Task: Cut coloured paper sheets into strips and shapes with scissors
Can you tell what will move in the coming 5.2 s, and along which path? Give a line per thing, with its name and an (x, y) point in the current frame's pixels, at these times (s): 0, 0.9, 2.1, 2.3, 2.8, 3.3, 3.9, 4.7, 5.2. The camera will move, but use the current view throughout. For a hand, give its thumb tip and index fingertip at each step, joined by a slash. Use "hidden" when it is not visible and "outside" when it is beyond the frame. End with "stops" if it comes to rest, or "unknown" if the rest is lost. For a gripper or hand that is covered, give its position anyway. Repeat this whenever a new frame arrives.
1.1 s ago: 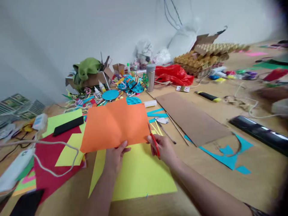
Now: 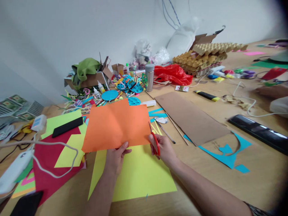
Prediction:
orange paper sheet: (117, 127) (118, 127) (120, 126) (120, 127) (121, 127) (121, 127) (122, 127) stops
red-handled scissors: (154, 141) (155, 139) (156, 138) (156, 138) (157, 137) (157, 138) (158, 137) stops
right hand: (147, 134)/(150, 145) (149, 132)/(150, 142) (149, 131)/(151, 142) (149, 131)/(152, 142) (150, 131)/(151, 141) (150, 130)/(152, 142) (151, 131)/(154, 142) (152, 130)/(154, 142) (152, 129)/(154, 141)

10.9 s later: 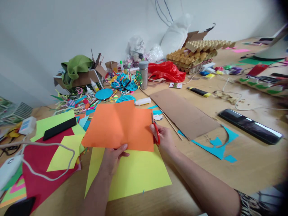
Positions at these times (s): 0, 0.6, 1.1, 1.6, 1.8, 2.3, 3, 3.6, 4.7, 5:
orange paper sheet: (119, 127) (119, 127) (120, 127) (120, 127) (120, 127) (120, 127) (121, 127) (122, 127) (117, 128) (113, 128)
red-handled scissors: (156, 129) (155, 129) (156, 129) (156, 129) (156, 129) (157, 129) (157, 129) (157, 129) (157, 128) (161, 125)
right hand: (150, 125)/(150, 134) (150, 124)/(152, 137) (151, 123)/(152, 135) (151, 123)/(150, 134) (151, 124)/(150, 134) (151, 123)/(151, 134) (152, 123)/(151, 134) (152, 123)/(152, 133) (157, 118)/(151, 129) (161, 115)/(154, 127)

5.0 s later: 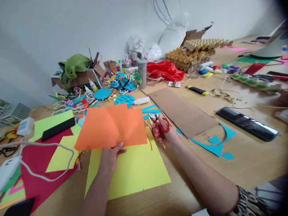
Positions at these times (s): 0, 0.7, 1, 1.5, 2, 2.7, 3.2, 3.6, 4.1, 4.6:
orange paper sheet: (112, 127) (105, 128) (105, 128) (105, 128) (105, 128) (105, 128) (100, 127) (97, 128) (98, 128) (101, 126)
red-handled scissors: (160, 124) (155, 126) (154, 126) (157, 122) (158, 124) (164, 121) (148, 141) (146, 144) (145, 144) (147, 140)
thin orange paper strip: (149, 142) (149, 142) (149, 142) (149, 142) (154, 135) (151, 129) stops
left hand: (125, 142)/(117, 134) (120, 140)/(112, 134) (119, 140)/(111, 133) (119, 140)/(111, 133) (119, 140)/(111, 133) (119, 140)/(111, 133) (117, 138)/(109, 132) (115, 138)/(107, 133) (116, 138)/(108, 133) (118, 138)/(109, 132)
right hand: (160, 114)/(153, 126) (156, 130)/(156, 130) (152, 130)/(156, 130) (156, 126)/(159, 127) (160, 128)/(162, 124) (159, 123)/(165, 123) (138, 137)/(143, 148) (137, 138)/(141, 151) (137, 138)/(141, 151) (139, 135)/(143, 147)

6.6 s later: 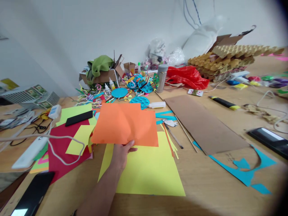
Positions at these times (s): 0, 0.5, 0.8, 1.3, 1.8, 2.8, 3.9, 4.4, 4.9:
orange paper sheet: (126, 125) (135, 127) (141, 130) (159, 146) (143, 142) (145, 129) (142, 138) (139, 139) (140, 139)
red-handled scissors: hidden hidden hidden (194, 124) (182, 128) (184, 127) (176, 131) (172, 133) (173, 132)
left hand: (136, 141)/(128, 132) (141, 145)/(134, 135) (143, 149)/(139, 137) (142, 153)/(144, 141) (129, 137)/(129, 132) (133, 141)/(135, 136) (128, 137)/(129, 134) (126, 134)/(126, 132) (131, 140)/(128, 130)

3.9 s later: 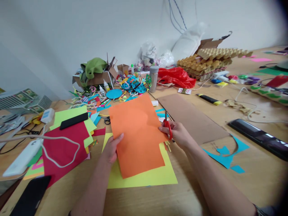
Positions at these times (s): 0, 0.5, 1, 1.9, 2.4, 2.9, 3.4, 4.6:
orange paper sheet: (137, 134) (135, 136) (135, 136) (148, 156) (142, 145) (137, 132) (132, 128) (126, 123)
red-handled scissors: (167, 125) (164, 128) (165, 127) (169, 134) (170, 128) (168, 126) (167, 128) (169, 139)
left hand: (124, 135)/(125, 132) (122, 132)/(123, 130) (127, 137)/(124, 128) (120, 133)/(114, 126) (120, 132)/(118, 128) (127, 138)/(128, 133) (125, 135)/(125, 130) (121, 131)/(120, 128)
right hand: (159, 129)/(162, 129) (156, 132)/(161, 132) (157, 130)/(160, 132) (164, 140)/(171, 140) (162, 133)/(168, 134) (160, 130)/(164, 131) (159, 129)/(162, 131) (168, 130)/(163, 142)

